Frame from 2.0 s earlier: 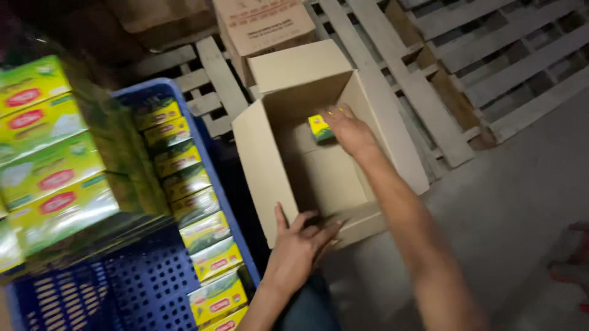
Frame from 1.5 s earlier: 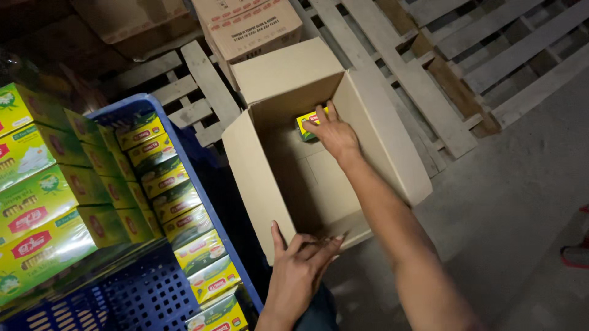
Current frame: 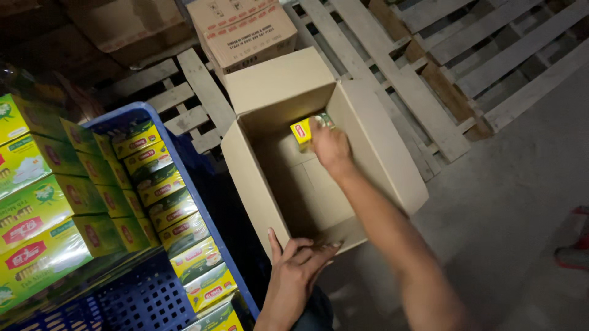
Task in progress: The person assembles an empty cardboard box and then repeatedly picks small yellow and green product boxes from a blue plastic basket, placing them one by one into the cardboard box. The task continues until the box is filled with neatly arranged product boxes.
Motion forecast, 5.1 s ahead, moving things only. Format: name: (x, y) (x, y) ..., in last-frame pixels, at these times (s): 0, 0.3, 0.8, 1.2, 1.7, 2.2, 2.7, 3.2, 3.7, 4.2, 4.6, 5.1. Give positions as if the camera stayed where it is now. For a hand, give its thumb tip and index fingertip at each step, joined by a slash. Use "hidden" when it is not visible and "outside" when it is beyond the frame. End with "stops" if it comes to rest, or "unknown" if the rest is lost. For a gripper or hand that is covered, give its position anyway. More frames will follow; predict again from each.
small yellow-green tea box: (215, 323) (215, 323) (215, 323) (215, 323) (215, 323) (215, 323) (218, 317) (197, 303) (227, 292) (314, 180) (320, 142) (316, 141)
left hand: (328, 264)/(337, 245) (329, 267)/(338, 248) (329, 263)/(335, 241) (334, 274)/(334, 244) outside/(157, 318) outside/(180, 316) outside/(207, 300) (192, 324)/(179, 289) (250, 329)/(190, 277) (293, 292)/(276, 251) (305, 274)/(304, 258) (310, 271)/(304, 253)
right hand: (312, 146)/(315, 126) (309, 142)/(314, 125) (322, 141)/(317, 128) (333, 149)/(322, 140) (318, 215)/(311, 205) (274, 289)/(264, 287) (278, 272)/(270, 273) (270, 278)/(263, 277) (236, 311)/(247, 261) (311, 200)/(330, 155) (331, 148)/(306, 132) (331, 144)/(302, 125)

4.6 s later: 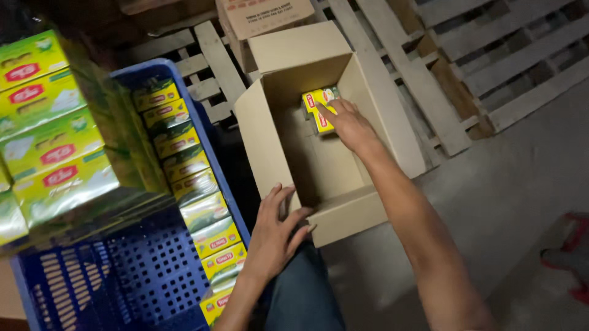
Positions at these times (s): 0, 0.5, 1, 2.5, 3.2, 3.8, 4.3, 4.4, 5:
small yellow-green tea box: (221, 304) (221, 304) (221, 304) (217, 304) (210, 275) (276, 247) (336, 143) (336, 139) (333, 139)
left hand: (309, 225)/(309, 211) (313, 223)/(310, 207) (313, 222)/(310, 208) outside/(197, 294) (211, 304)/(190, 270) (264, 271)/(251, 224) (319, 236)/(324, 202) (322, 235)/(327, 201) (327, 237)/(326, 207)
right hand: (340, 123)/(317, 106) (340, 121)/(314, 100) (326, 122)/(319, 102) (282, 260)/(273, 258) (276, 260)/(274, 233) (277, 270)/(268, 222) (338, 154)/(330, 128) (342, 151)/(331, 128) (341, 149)/(322, 112)

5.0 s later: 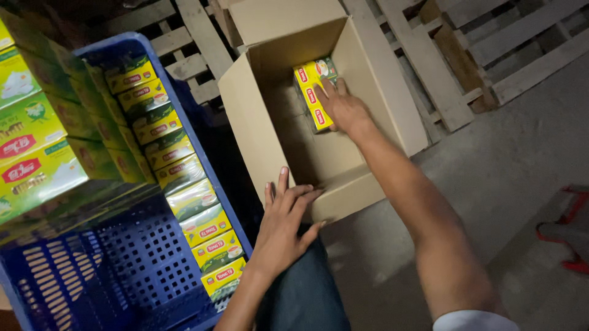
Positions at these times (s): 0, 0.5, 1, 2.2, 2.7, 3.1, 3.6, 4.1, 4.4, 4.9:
small yellow-green tea box: (225, 278) (225, 278) (225, 278) (225, 278) (226, 277) (212, 288) (172, 291) (240, 261) (300, 158) (339, 135)
left hand: (321, 223)/(320, 192) (324, 221)/(320, 195) (324, 220)/(320, 197) (200, 283)/(184, 267) (229, 285)/(209, 277) (209, 303)/(195, 284) (178, 315)/(152, 280) (241, 285)/(226, 235) (258, 215)/(240, 177) (317, 204)/(320, 190)
right hand: (337, 128)/(316, 88) (331, 121)/(318, 88) (327, 117)/(308, 92) (287, 248)/(280, 242) (287, 243)/(278, 239) (289, 242)/(282, 237) (263, 256)/(256, 244) (255, 278)/(242, 235) (315, 191)/(323, 143) (353, 148)/(341, 121)

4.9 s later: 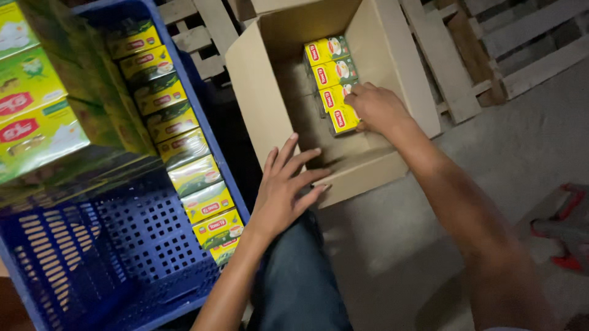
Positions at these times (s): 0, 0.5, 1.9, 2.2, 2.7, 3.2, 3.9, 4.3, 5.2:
small yellow-green tea box: (218, 228) (218, 228) (218, 228) (218, 228) (216, 231) (209, 242) (172, 258) (182, 250) (319, 113)
left hand: (325, 186)/(329, 172) (329, 187)/(331, 178) (257, 247)/(254, 217) (175, 252)/(165, 235) (212, 259)/(195, 224) (211, 262)/(194, 232) (182, 266)/(153, 235) (195, 252)/(174, 215) (281, 185)/(269, 148)
right hand: (361, 131)/(350, 103) (358, 130)/(344, 109) (298, 171)/(288, 161) (249, 231)/(240, 224) (264, 209)/(257, 203) (266, 208)/(259, 203) (264, 208)/(259, 203) (232, 243)/(222, 209) (336, 141)/(337, 90)

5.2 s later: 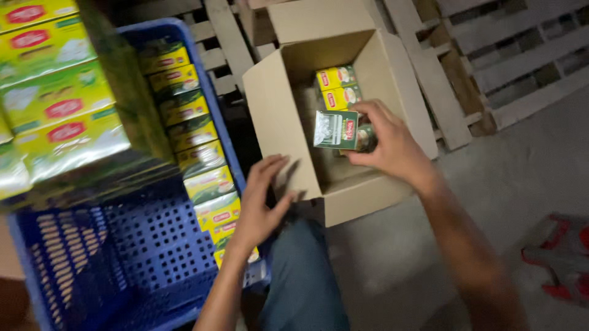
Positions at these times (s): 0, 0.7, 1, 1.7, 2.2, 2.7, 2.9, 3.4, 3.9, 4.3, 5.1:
small yellow-green tea box: (339, 130) (364, 161) (361, 165) stops
left hand: (296, 194)/(288, 159) (329, 199)/(328, 181) (329, 199)/(327, 182) (328, 201)/(327, 183) (328, 201)/(326, 185) (326, 202)/(325, 186) (326, 202)/(325, 186) (327, 199)/(326, 186) (326, 202)/(326, 187) (328, 200)/(326, 184) (206, 249)/(200, 230)
right hand: (347, 157)/(351, 112) (379, 175)/(362, 152) (366, 167)/(350, 157) (367, 162)/(350, 148) (339, 166)/(334, 144) (329, 137)/(315, 105) (325, 136)/(311, 104) (323, 145)/(317, 85) (356, 166)/(330, 101) (352, 143)/(339, 108) (266, 211)/(251, 206)

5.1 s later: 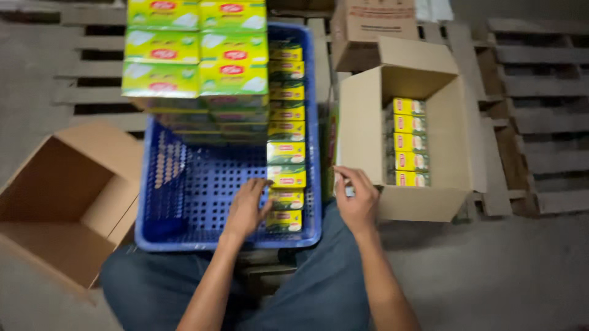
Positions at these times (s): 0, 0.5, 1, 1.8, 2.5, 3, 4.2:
small yellow-green tea box: (286, 177) (286, 176) (286, 175) (279, 177) (377, 184) (417, 123) (379, 104)
left hand: (272, 201)/(273, 184) (272, 196)/(271, 163) (275, 192)/(271, 165) (264, 172)/(256, 160) (361, 166)/(355, 147) (402, 174)/(401, 155) (394, 176)/(395, 160)
right hand: (342, 176)/(334, 168) (335, 175)/(331, 173) (335, 173)/(332, 172) (324, 179)/(324, 169) (374, 203)/(385, 167) (413, 136)/(420, 111) (382, 111)/(377, 101)

